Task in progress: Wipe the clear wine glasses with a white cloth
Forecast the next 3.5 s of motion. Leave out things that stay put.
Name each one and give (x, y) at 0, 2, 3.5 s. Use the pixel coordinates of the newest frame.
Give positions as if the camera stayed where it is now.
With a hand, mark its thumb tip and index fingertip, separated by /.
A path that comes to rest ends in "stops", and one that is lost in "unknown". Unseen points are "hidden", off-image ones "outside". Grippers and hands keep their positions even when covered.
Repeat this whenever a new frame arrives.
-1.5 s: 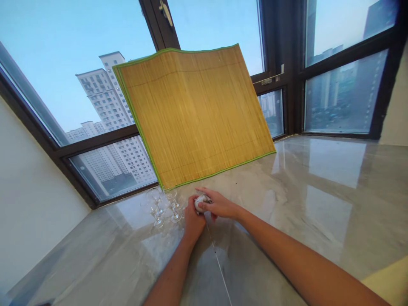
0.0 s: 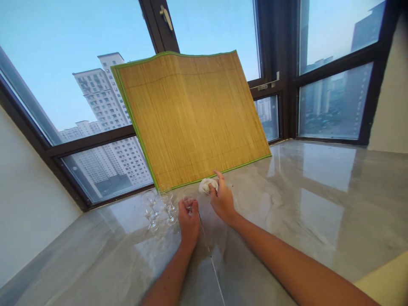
white cloth: (207, 186) (208, 198) (195, 213)
clear wine glass: (189, 205) hidden (197, 189)
clear wine glass: (170, 211) (170, 211) (162, 209)
right hand: (211, 185)/(213, 172) (208, 199)/(212, 184) (194, 221)/(196, 204)

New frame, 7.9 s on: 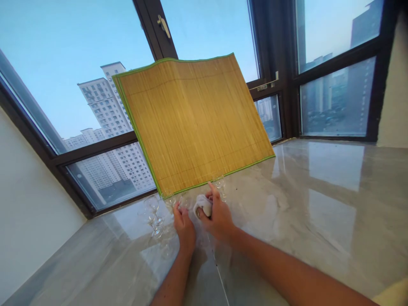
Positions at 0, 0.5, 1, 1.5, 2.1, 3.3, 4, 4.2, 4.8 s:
white cloth: (202, 205) (209, 197) (205, 200) (206, 195) (208, 196) (201, 207) (200, 213) (201, 211) (202, 206)
clear wine glass: hidden (197, 205) (196, 206) (196, 204) (197, 203) (191, 213) (194, 215) (196, 214) (193, 211)
right hand: (200, 210)/(208, 183) (211, 201)/(211, 181) (210, 200)/(208, 186) (211, 199)/(206, 181) (206, 199)/(207, 180) (204, 215)/(199, 197) (206, 217)/(195, 196) (203, 218)/(195, 196) (198, 214)/(197, 194)

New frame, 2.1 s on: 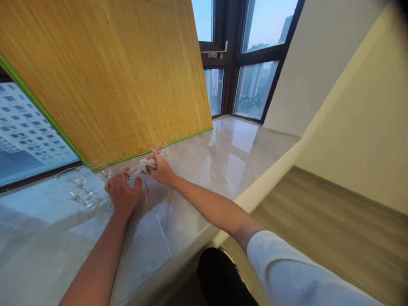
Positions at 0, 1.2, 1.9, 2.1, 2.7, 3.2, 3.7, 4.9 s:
white cloth: (148, 164) (141, 175) (139, 181) (140, 179) (140, 174) (146, 169) (156, 156) (131, 207)
clear wine glass: (136, 172) (129, 182) (132, 183) (134, 182) (131, 179) (137, 177) (132, 172) (125, 181)
left hand: (138, 178)/(128, 169) (138, 183)/(128, 175) (143, 180)/(140, 175) (141, 180)/(140, 175) (134, 180)/(132, 172) (148, 181)/(139, 168) (143, 179)/(132, 169) (60, 201)/(26, 203)
right hand: (147, 167)/(147, 149) (144, 181)/(138, 166) (146, 183)/(133, 165) (142, 184)/(134, 166) (136, 182)/(134, 164) (146, 167)/(144, 158) (159, 153)/(162, 144) (138, 202)/(117, 192)

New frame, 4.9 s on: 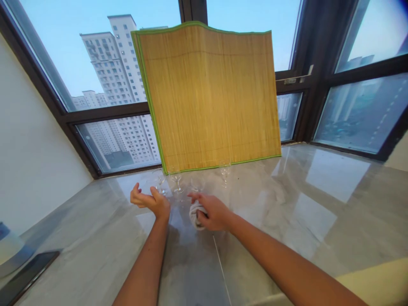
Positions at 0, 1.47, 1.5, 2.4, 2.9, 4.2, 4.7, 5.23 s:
white cloth: (196, 215) (211, 207) (212, 207) (215, 203) (215, 203) (211, 184) (204, 186) (200, 186)
clear wine glass: (196, 188) (226, 178) (226, 178) (232, 172) stops
clear wine glass: (161, 191) (172, 185) (174, 185) (183, 187) (185, 187) (201, 191) (197, 189) (195, 188)
left hand: (154, 189)/(140, 184) (166, 187)/(170, 183) (167, 187)/(172, 183) (181, 185)/(187, 184) (183, 185)/(188, 183) (204, 193)/(201, 196) (198, 189)/(195, 192) (200, 188)/(195, 187)
right hand: (202, 212)/(189, 196) (216, 200)/(216, 191) (216, 200)/(216, 190) (219, 196)/(219, 187) (219, 197)/(219, 191) (216, 181)/(210, 173) (205, 189)/(205, 174) (206, 188)/(202, 175)

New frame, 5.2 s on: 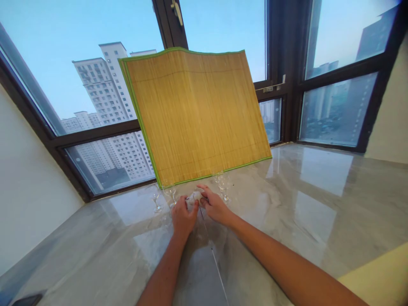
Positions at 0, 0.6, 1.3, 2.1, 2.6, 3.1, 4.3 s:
clear wine glass: (191, 201) (192, 204) (192, 205) (191, 205) (189, 205) (180, 202) (185, 205)
left hand: (195, 201)/(191, 200) (198, 205)/(193, 200) (197, 204)/(194, 200) (190, 204)/(192, 206) (186, 204)/(190, 204) (174, 200)/(182, 200) (183, 197)/(179, 193)
right hand: (201, 200)/(196, 187) (203, 205)/(196, 187) (201, 209)/(194, 186) (195, 214)/(193, 194) (195, 206)/(197, 190) (202, 194)/(205, 180) (200, 207)/(200, 181)

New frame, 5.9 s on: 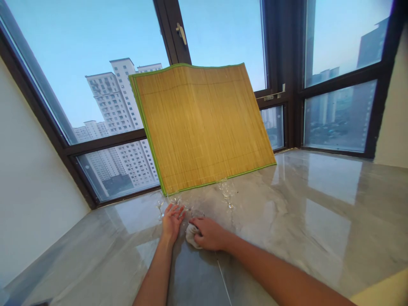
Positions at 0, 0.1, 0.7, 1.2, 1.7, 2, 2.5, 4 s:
white cloth: (193, 235) (194, 233) (204, 216) (205, 215) (205, 216) (205, 215) (204, 213) (204, 218)
clear wine glass: (190, 208) (190, 208) (206, 192) stops
right hand: (197, 237)/(188, 226) (197, 234)/(190, 224) (208, 215)/(206, 211) (209, 213)/(207, 205) (206, 215)/(199, 205) (203, 225)/(200, 203) (213, 220)/(200, 199) (205, 217)/(200, 202)

